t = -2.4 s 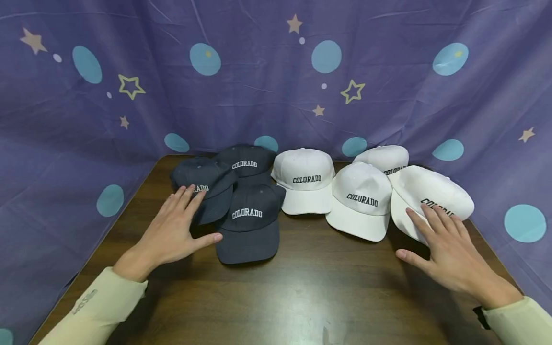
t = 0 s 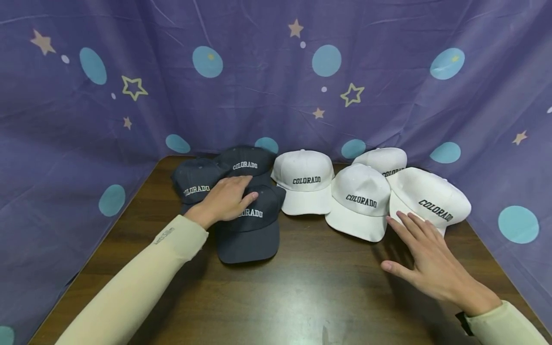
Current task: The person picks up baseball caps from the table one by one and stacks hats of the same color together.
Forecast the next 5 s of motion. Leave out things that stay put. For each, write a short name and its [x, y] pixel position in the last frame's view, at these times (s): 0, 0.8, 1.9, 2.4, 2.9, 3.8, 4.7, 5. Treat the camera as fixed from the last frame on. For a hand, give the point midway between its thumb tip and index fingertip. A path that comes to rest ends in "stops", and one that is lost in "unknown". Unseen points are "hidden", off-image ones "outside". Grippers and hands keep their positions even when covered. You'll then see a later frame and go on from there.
navy Colorado baseball cap: [250, 220] [253, 223] [260, 239] [260, 245] [257, 259] [256, 273] [258, 278] [257, 279]
left hand: [248, 185] [253, 189] [261, 194] [259, 197] [260, 210] [261, 223] [262, 222] [259, 217]

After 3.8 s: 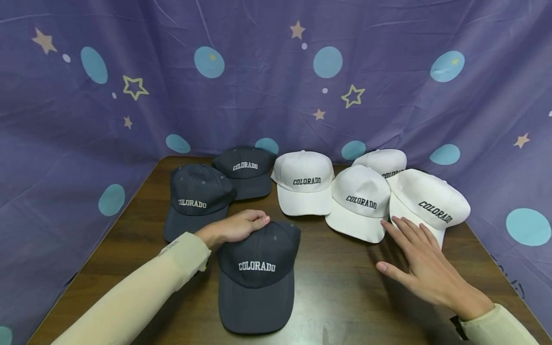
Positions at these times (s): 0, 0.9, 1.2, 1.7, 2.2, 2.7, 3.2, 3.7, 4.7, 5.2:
left hand: [262, 224] [263, 223] [260, 218] [247, 209] [235, 208] [225, 210] [233, 215] [240, 218] stops
right hand: [376, 245] [373, 245] [373, 245] [378, 238] [386, 232] [393, 224] [402, 215] [416, 202] [441, 177] [441, 180]

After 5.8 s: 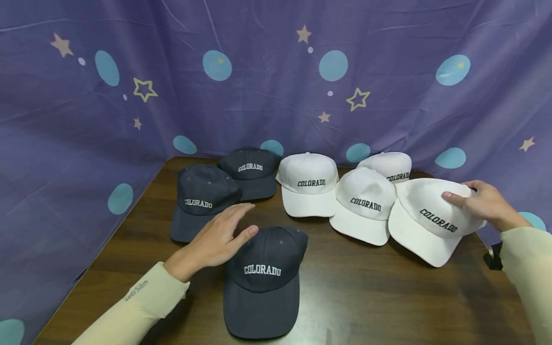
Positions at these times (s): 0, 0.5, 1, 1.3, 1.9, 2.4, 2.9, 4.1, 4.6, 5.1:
white Colorado baseball cap: [435, 219] [444, 222] [444, 227] [439, 233] [424, 243] [407, 258] [394, 269] [377, 281] stops
right hand: [447, 191] [454, 187] [453, 191] [446, 195] [430, 203] [412, 213] [396, 223] [372, 230] [371, 226] [377, 221]

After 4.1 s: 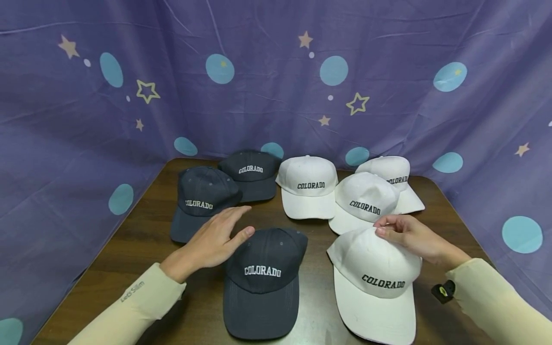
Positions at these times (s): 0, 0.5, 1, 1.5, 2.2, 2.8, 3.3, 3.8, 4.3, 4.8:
navy Colorado baseball cap: [204, 202] [204, 202] [204, 202] [204, 202] [204, 202] [204, 202] [204, 202] [204, 202] [207, 206] [201, 214]
right hand: [371, 232] [370, 228] [376, 223] [388, 223] [395, 226] [400, 233] stops

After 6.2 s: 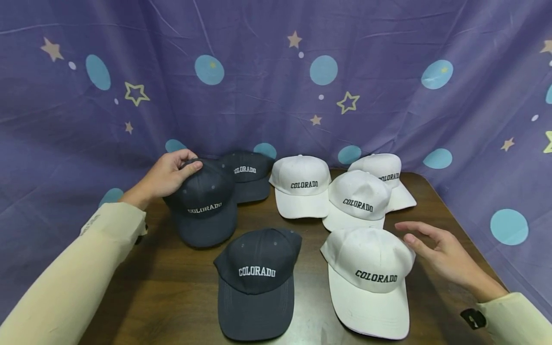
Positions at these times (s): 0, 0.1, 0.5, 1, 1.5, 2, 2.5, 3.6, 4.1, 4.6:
navy Colorado baseball cap: [203, 203] [204, 201] [210, 195] [221, 199] [234, 221] [245, 244] [252, 269] [257, 283] [259, 283] [261, 293]
left hand: [194, 165] [194, 162] [194, 152] [204, 150] [224, 169] [239, 189] [251, 209] [263, 230] [264, 229] [265, 241]

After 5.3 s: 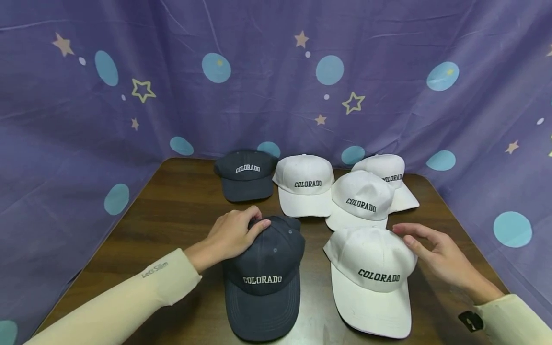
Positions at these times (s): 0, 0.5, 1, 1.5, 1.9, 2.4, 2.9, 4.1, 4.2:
left hand: [258, 223] [260, 224] [256, 226] [254, 225] [251, 217] [243, 207] [241, 212] [259, 218] [261, 219]
right hand: [393, 233] [394, 234] [394, 234] [394, 234] [392, 232] [392, 227] [391, 218] [390, 187] [389, 186]

